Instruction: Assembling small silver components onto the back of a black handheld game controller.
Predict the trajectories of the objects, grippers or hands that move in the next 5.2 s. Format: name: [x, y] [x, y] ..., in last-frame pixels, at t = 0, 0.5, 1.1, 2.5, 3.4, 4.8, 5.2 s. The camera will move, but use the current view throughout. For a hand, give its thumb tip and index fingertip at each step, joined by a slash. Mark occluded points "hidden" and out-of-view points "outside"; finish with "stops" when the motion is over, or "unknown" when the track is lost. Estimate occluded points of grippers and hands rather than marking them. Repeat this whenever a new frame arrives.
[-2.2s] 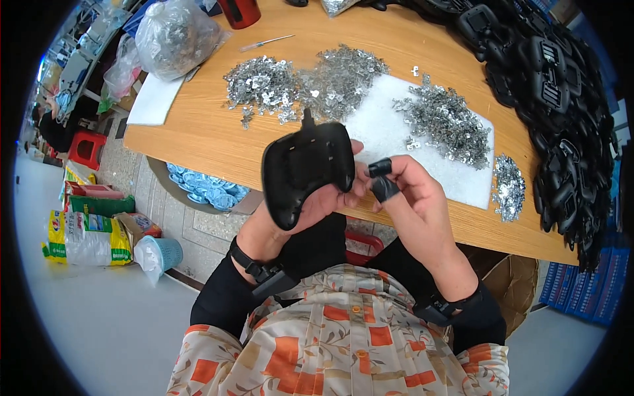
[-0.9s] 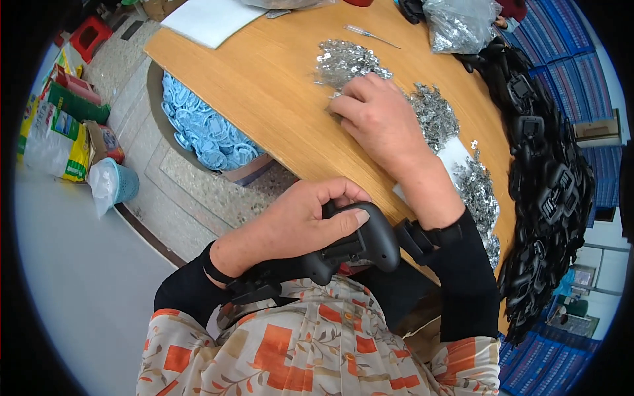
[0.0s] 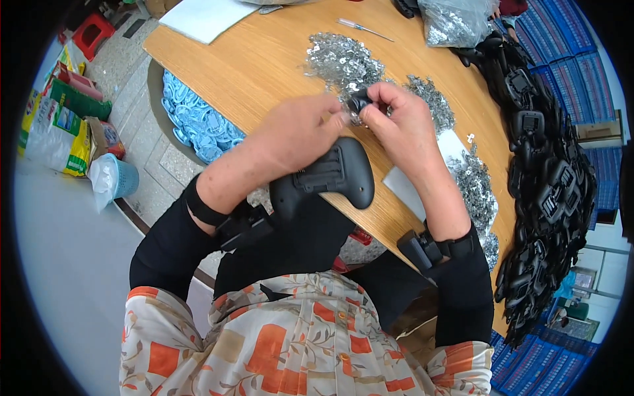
black game controller shell: [319, 178] [306, 179] [313, 198] [328, 175] [331, 186] [355, 198] [357, 199]
small silver battery contact: hidden hidden hidden hidden hidden [394, 176] [382, 183]
left hand: [346, 117]/[336, 117] [327, 120]/[323, 130] [343, 145]/[331, 150] [336, 149]/[333, 140] [340, 165]/[351, 156] [364, 159]/[375, 164] [357, 157]/[370, 160]
right hand: [364, 112]/[368, 104] [368, 129]/[364, 115] [365, 132]/[362, 119] [403, 160]/[403, 143] [401, 159]/[401, 145] [400, 192]/[408, 181] [387, 199]/[399, 186]

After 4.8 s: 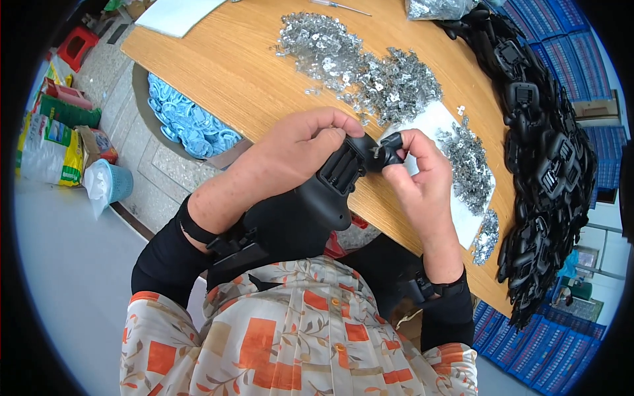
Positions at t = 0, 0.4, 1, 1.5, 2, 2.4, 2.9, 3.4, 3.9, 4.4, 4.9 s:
black game controller shell: [337, 176] [339, 177] [341, 177] [348, 188] [368, 204] [348, 188] [367, 193] [351, 189] [346, 187] [375, 204] [375, 198]
small silver battery contact: [377, 151] [366, 159] hidden hidden hidden hidden hidden hidden hidden hidden hidden
left hand: [343, 134]/[357, 139] [335, 133]/[351, 135] [334, 137]/[351, 138] [340, 146]/[365, 130] [358, 192]/[382, 156] [361, 191]/[380, 189] [377, 189]/[386, 165] [366, 189]/[375, 187] [363, 181]/[375, 191] [376, 182]/[391, 175] [364, 165]/[374, 159]
right hand: [386, 168]/[393, 156] [372, 176]/[383, 161] [368, 180]/[378, 160] [398, 164]/[390, 154] [398, 185]/[387, 175] [396, 188]/[390, 174] [382, 186]/[382, 173] [375, 186]/[373, 182] [378, 187]/[377, 182] [405, 203]/[400, 188] [393, 228]/[387, 189]

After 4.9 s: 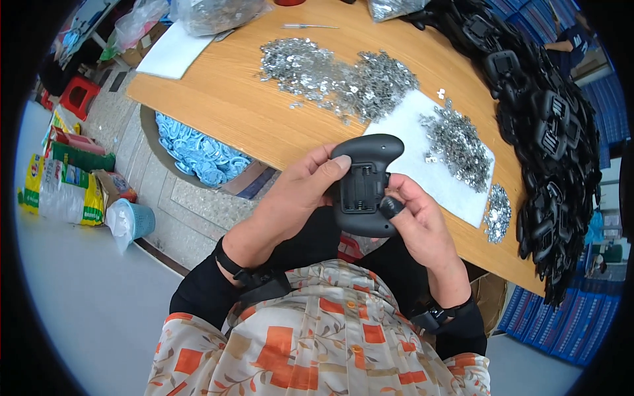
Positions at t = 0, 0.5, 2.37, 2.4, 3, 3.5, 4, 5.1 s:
black game controller shell: [364, 186] [302, 193] [355, 192] [355, 192] [353, 191] [361, 195] [371, 196] [343, 187]
left hand: [346, 157]/[358, 153] [291, 163]/[304, 146] [348, 150]/[353, 146] [348, 150]/[353, 146] [349, 171]/[355, 150] [352, 169]/[366, 149] [358, 176]/[370, 144] [356, 182]/[387, 197]
right hand: [386, 211]/[374, 177] [319, 111]/[312, 97] [379, 186]/[382, 171] [379, 186]/[381, 171] [380, 182]/[383, 166] [394, 170]/[384, 167] [399, 169]/[387, 163] [400, 174]/[392, 170]

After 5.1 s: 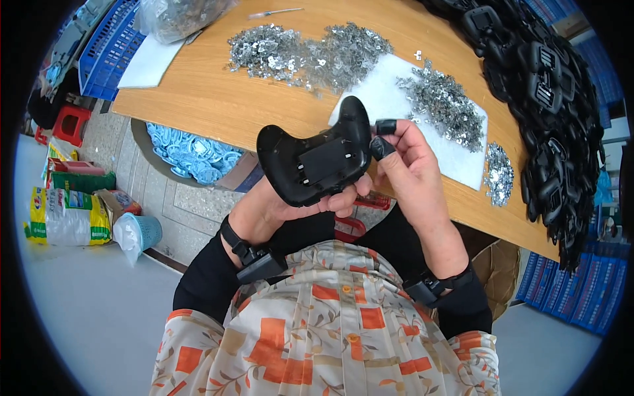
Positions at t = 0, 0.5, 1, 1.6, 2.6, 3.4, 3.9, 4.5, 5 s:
black game controller shell: [317, 158] [467, 225] hidden hidden hidden hidden hidden hidden hidden
black game controller shell: hidden hidden hidden [500, 80] [437, 134] [397, 165] [396, 162] [395, 151] [397, 152]
left hand: [329, 151]/[367, 164] [396, 193]/[413, 196] [383, 197]/[393, 192] [384, 169]/[392, 160] [397, 159]/[399, 130] [386, 144]/[393, 141] [405, 153]/[396, 126] [395, 135]/[398, 107] [395, 137]/[392, 102]
right hand: [378, 138]/[370, 135] [495, 225]/[490, 217] [524, 241]/[529, 230] [494, 97]/[493, 85] [474, 151]/[473, 141] [424, 186]/[419, 178] [418, 190]/[412, 176] [489, 183]/[493, 170] [490, 182]/[491, 171]

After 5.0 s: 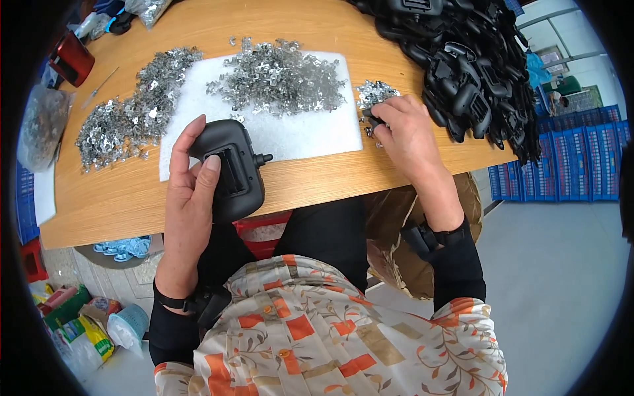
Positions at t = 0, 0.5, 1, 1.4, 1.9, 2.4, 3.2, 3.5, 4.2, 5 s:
black game controller shell: [230, 170] [231, 171] [230, 172] [232, 173] [235, 171] [252, 183] [245, 175] [241, 171] [243, 170] [271, 141]
left hand: [216, 160]/[204, 121] [215, 158]/[200, 120] [215, 159]/[203, 120] [214, 160]/[203, 122] [226, 163]/[237, 151] [253, 169]/[262, 164] [243, 167]/[254, 158] [231, 162]/[247, 150] [231, 164]/[244, 146] [243, 161]/[257, 95]
right hand: [379, 129]/[374, 117] [384, 135]/[376, 125] [385, 138]/[375, 128] [383, 181]/[379, 164] [355, 203]/[363, 193] [287, 187]/[279, 167] [284, 163]/[287, 151] [282, 161]/[284, 148] [270, 175]/[265, 160] [282, 130]/[257, 143]

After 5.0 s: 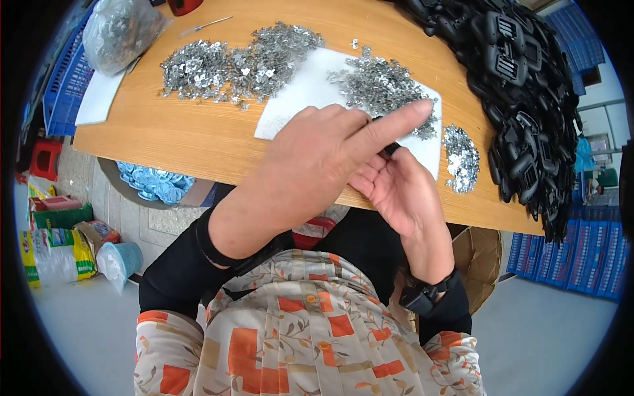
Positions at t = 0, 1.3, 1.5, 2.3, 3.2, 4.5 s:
black game controller shell: [376, 144] [335, 154] [335, 157] [330, 161] [331, 164] [322, 184]
left hand: [357, 149]/[401, 102] [345, 145]/[347, 147] [344, 154]/[341, 151] [333, 154]/[337, 117] [329, 151]/[337, 119] [314, 162]/[320, 129]
right hand: [390, 138]/[364, 140] [370, 162]/[366, 135] [372, 153]/[369, 133] [358, 157]/[367, 143] [375, 172]/[362, 152] [350, 172]/[344, 148]

